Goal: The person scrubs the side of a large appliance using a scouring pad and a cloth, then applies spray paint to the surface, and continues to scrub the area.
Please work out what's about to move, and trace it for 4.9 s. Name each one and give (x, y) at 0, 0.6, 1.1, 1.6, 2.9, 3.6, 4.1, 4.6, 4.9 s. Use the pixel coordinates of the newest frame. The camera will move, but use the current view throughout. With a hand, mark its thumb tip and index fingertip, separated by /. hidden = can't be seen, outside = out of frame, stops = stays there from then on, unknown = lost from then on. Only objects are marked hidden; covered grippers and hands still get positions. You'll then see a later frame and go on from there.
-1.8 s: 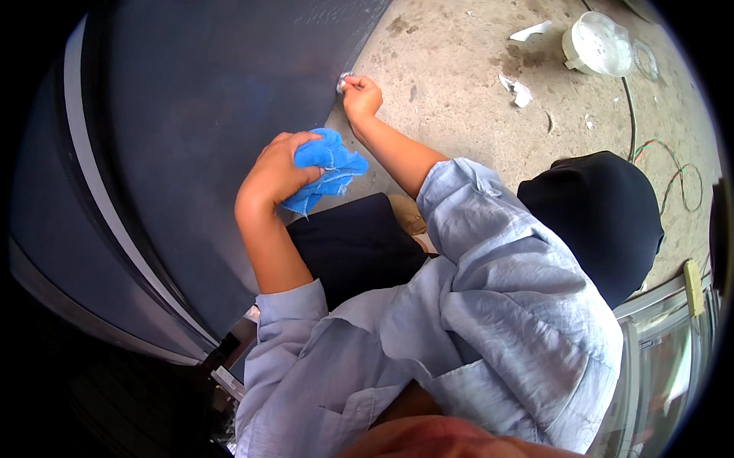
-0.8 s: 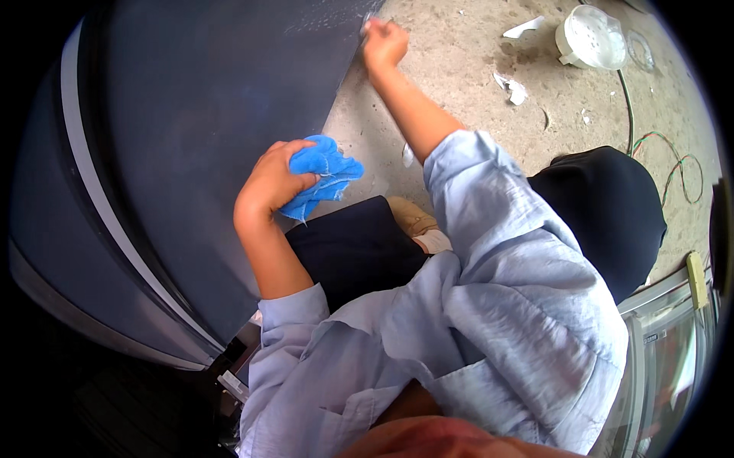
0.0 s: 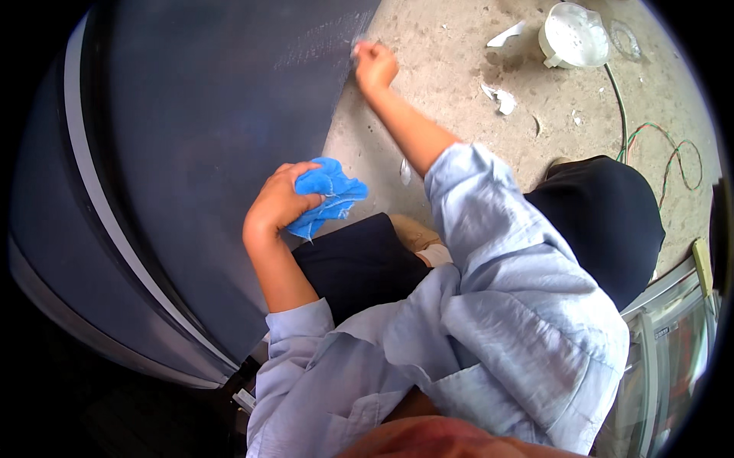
steel wool scouring pad: (357, 49) (369, 46) (357, 56) (363, 37) (355, 76) (348, 83) (350, 78) (339, 109) (349, 89)
right hand: (361, 45)/(360, 44) (371, 40)/(369, 38) (364, 50)/(361, 50) (366, 44)/(363, 44) (356, 81)/(356, 80) (348, 89)/(349, 88) (351, 79)/(351, 80) (346, 101)/(345, 102) (353, 84)/(352, 85)

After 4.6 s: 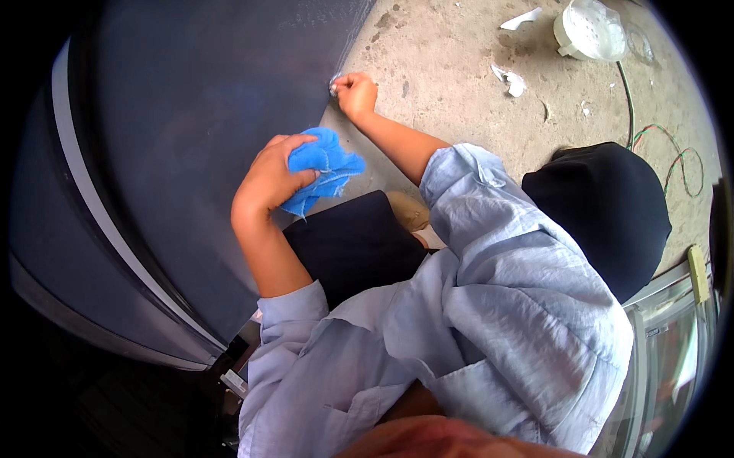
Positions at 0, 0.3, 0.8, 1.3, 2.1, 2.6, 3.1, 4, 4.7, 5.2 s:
blue cloth: (323, 168) (319, 175) (321, 170) (321, 174) (268, 35) outside (325, 71) (324, 1) (333, 166) (333, 178)
steel wool scouring pad: (334, 85) (345, 64) (341, 62) (357, 16) outside outside outside (408, 4) (360, 22) (347, 46)
left hand: (312, 179)/(312, 142) (309, 182)/(308, 145) (309, 181)/(309, 145) (307, 181)/(306, 144) (303, 65)/(289, 20) (361, 14)/outside (333, 92)/(350, 72) (324, 18)/outside (321, 178)/(331, 145) (326, 186)/(332, 152)
right hand: (341, 76)/(340, 77) (349, 59)/(348, 59) (349, 53)/(346, 55) (363, 11)/(358, 12) outside outside outside (407, 3)/(415, 3) (362, 25)/(363, 23) (350, 38)/(355, 37)

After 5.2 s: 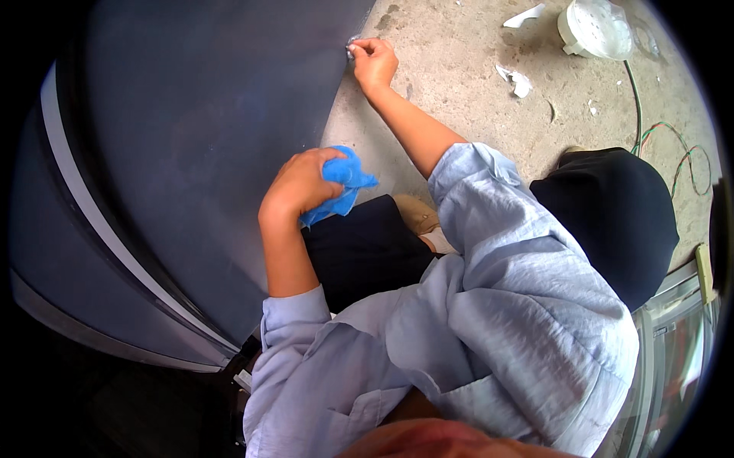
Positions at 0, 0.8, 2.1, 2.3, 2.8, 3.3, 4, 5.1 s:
blue cloth: (341, 182) (326, 177) (322, 179) (320, 176) (318, 181) stops
steel wool scouring pad: (351, 47) (355, 54) (355, 58) (340, 94) (350, 77) (352, 71) (354, 55) (354, 51)
left hand: (334, 190)/(340, 156) (322, 184)/(320, 152) (317, 186)/(316, 156) stops
right hand: (354, 39)/(358, 38) (359, 43)/(360, 42) (356, 65)/(356, 62) (347, 85)/(344, 82) (351, 75)/(350, 73) (353, 72)/(353, 72) (358, 63)/(353, 65) (356, 60)/(353, 61)

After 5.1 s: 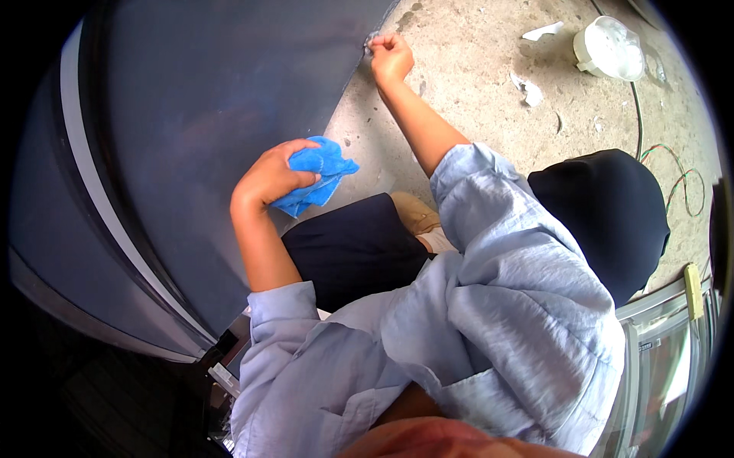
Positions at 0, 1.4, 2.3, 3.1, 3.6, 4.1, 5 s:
blue cloth: (318, 174) (317, 172) outside (359, 143) outside hidden outside
steel wool scouring pad: (370, 45) (372, 22) hidden outside outside outside outside
left hand: (316, 178)/(316, 146) (317, 176)/(317, 139) outside (350, 146)/(368, 119) (189, 44)/outside unknown
right hand: (371, 54)/(368, 53) (378, 19)/(377, 22) outside outside outside outside outside

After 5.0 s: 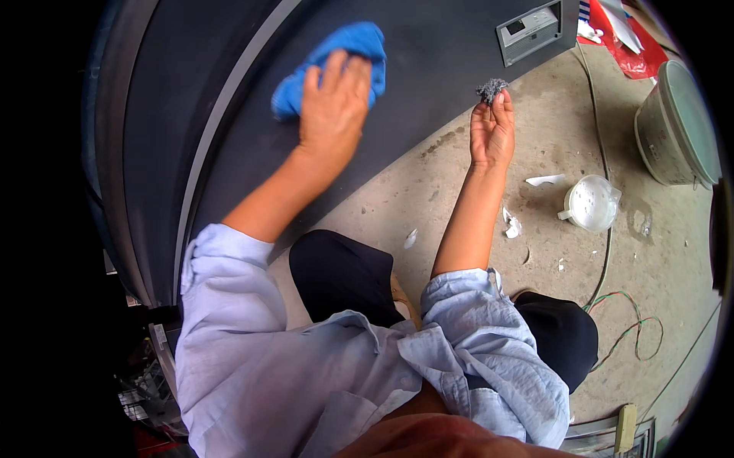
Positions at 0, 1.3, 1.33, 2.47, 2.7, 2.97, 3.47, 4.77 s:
blue cloth: (335, 69) (327, 212) (322, 220) (396, 213) (331, 220) (236, 241) (156, 218) (183, 202)
steel wool scouring pad: (492, 90) (491, 76) (480, 78) hidden hidden hidden hidden hidden
white plastic jug: (592, 204) (592, 204) (592, 204) (577, 196) (583, 202) (590, 198) (506, 211) (373, 298)
left hand: (343, 102)/(361, 64) (319, 219)/(335, 203) (316, 221)/(332, 204) (378, 235)/(401, 210) (329, 246)/(333, 222) (243, 261)/(231, 245) (146, 215)/(123, 205) (152, 184)/(131, 165)
right hand: (499, 96)/(501, 91) (495, 87)/(489, 82) (486, 88)/(481, 84) (571, 203)/(585, 193) (570, 211)/(584, 201) (578, 198)/(586, 203) (532, 218)/(533, 219) (491, 229)/(531, 227)

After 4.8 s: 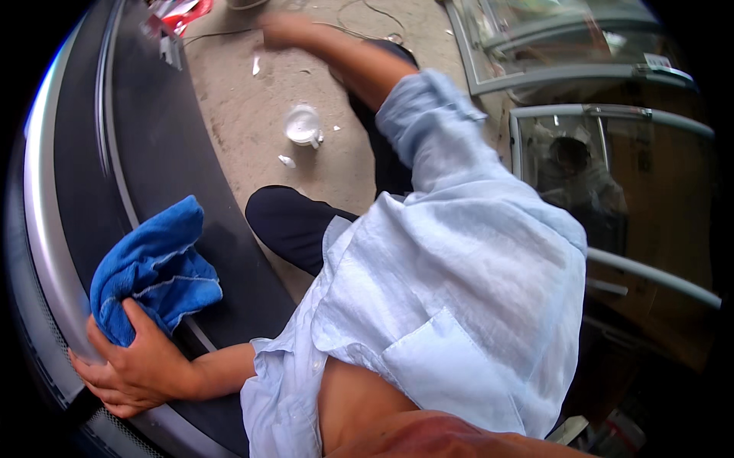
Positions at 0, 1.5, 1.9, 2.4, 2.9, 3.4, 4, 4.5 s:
blue cloth: (155, 273) (128, 243) (133, 241) (133, 244) (126, 270) (145, 261) (132, 253) (133, 254)
small beige slatted stool: hidden (491, 264) (519, 262) (494, 247) hidden hidden hidden hidden
green spray can: hidden (432, 117) (432, 117) (432, 117) (432, 117) (424, 127) (303, 94) (314, 71)
left hand: (117, 300)/(88, 318) (75, 259)/(45, 276) (75, 255)/(42, 273) (78, 269)/(47, 287) (81, 304)/(55, 320) (92, 294)/(66, 298) (81, 283)/(53, 289) (81, 285)/(55, 290)
right hand: (256, 51)/(260, 36) (513, 268)/(525, 253) (541, 265)/(553, 255) (519, 143)/(525, 148) (430, 141)/(421, 139) (420, 142)/(405, 133) (316, 61)/(288, 49) (290, 67)/(306, 16)

